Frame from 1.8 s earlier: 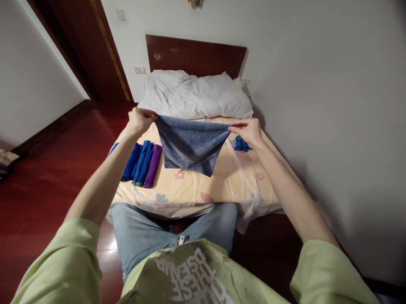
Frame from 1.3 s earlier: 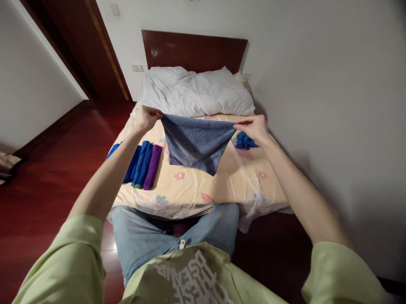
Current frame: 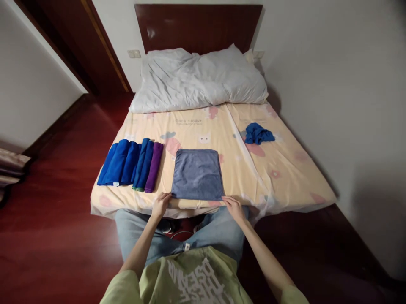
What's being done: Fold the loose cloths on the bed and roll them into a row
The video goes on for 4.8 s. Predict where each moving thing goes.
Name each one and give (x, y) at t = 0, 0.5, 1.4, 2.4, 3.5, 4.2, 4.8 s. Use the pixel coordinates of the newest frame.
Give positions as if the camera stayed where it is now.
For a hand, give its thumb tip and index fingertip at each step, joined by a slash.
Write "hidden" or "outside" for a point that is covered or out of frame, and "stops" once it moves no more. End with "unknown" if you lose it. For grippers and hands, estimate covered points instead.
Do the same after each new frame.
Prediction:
grey-blue square cloth: (197, 175) (196, 184) (197, 183) stops
left hand: (168, 197)/(174, 196) (162, 210)/(171, 209) (179, 159)/(181, 157) (179, 154)/(178, 154) (182, 183)/(180, 175) (173, 209)/(179, 201) (171, 206)/(178, 200)
right hand: (225, 201)/(220, 201) (225, 212)/(220, 212) (215, 161)/(214, 161) (219, 153)/(220, 154) (208, 180)/(209, 172) (221, 209)/(215, 200) (224, 208)/(217, 198)

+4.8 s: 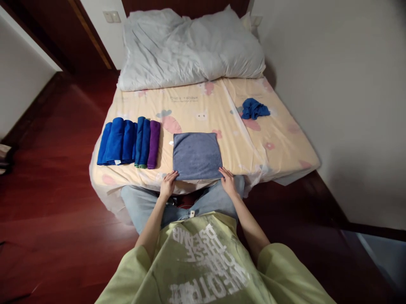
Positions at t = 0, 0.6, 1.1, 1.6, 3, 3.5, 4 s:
left hand: (174, 180)/(180, 175) (171, 178)/(178, 175) (173, 169)/(174, 172) (173, 169)/(173, 170) (174, 171)/(173, 171) (177, 178)/(180, 169) (176, 174)/(179, 170)
right hand: (223, 178)/(217, 170) (226, 177)/(219, 172) (224, 166)/(222, 169) (223, 165)/(222, 168) (224, 169)/(224, 167) (222, 175)/(220, 168) (225, 173)/(220, 168)

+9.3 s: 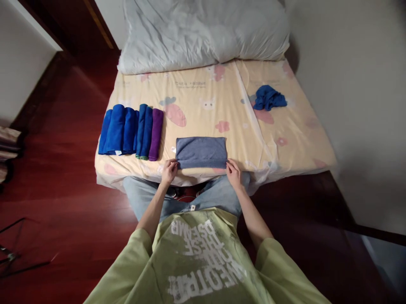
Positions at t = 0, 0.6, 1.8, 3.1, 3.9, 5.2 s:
left hand: (176, 165)/(179, 164) (176, 167)/(180, 161) (174, 159)/(175, 155) (175, 159)/(177, 153) (176, 158)/(180, 156) (178, 149)/(181, 144)
right hand: (228, 166)/(224, 162) (229, 167)/(224, 160) (225, 162)/(226, 166) (226, 159)/(225, 156) (224, 161)/(221, 161) (224, 149)/(221, 147)

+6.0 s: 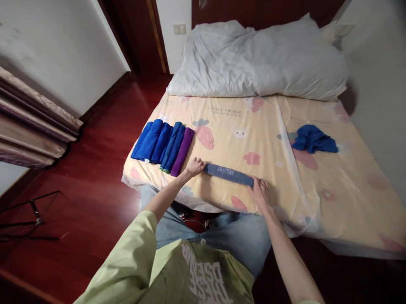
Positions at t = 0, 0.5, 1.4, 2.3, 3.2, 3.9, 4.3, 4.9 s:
grey-blue square cloth: (228, 174) (219, 214) (195, 157) (190, 155) (189, 150) (188, 155) stops
long bright blue cloth: (313, 139) (313, 139) (313, 139) (313, 139) (313, 139) (313, 139) (315, 134) (357, 131)
left hand: (202, 167)/(204, 164) (183, 199)/(190, 196) (200, 133)/(200, 137) (202, 147)/(204, 138) (200, 144)/(203, 136) (231, 169)/(236, 160) stops
right hand: (250, 186)/(249, 177) (248, 233)/(245, 228) (193, 175)/(191, 178) (183, 172)/(185, 167) (184, 169)/(188, 158) (305, 143)/(312, 143) (307, 139)/(311, 140) outside

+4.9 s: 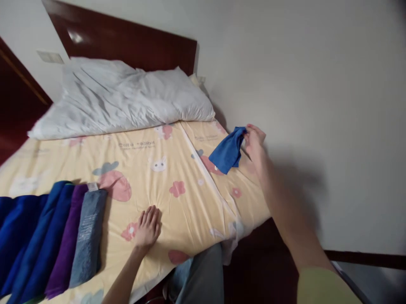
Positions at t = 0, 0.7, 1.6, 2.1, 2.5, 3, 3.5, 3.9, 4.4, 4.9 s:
long bright blue cloth: (228, 150) (153, 268) outside outside outside outside outside outside outside outside
left hand: (158, 223)/(161, 210) outside/(147, 276) outside outside outside outside unknown
right hand: (244, 126)/(247, 125) (154, 284)/(154, 273) unknown

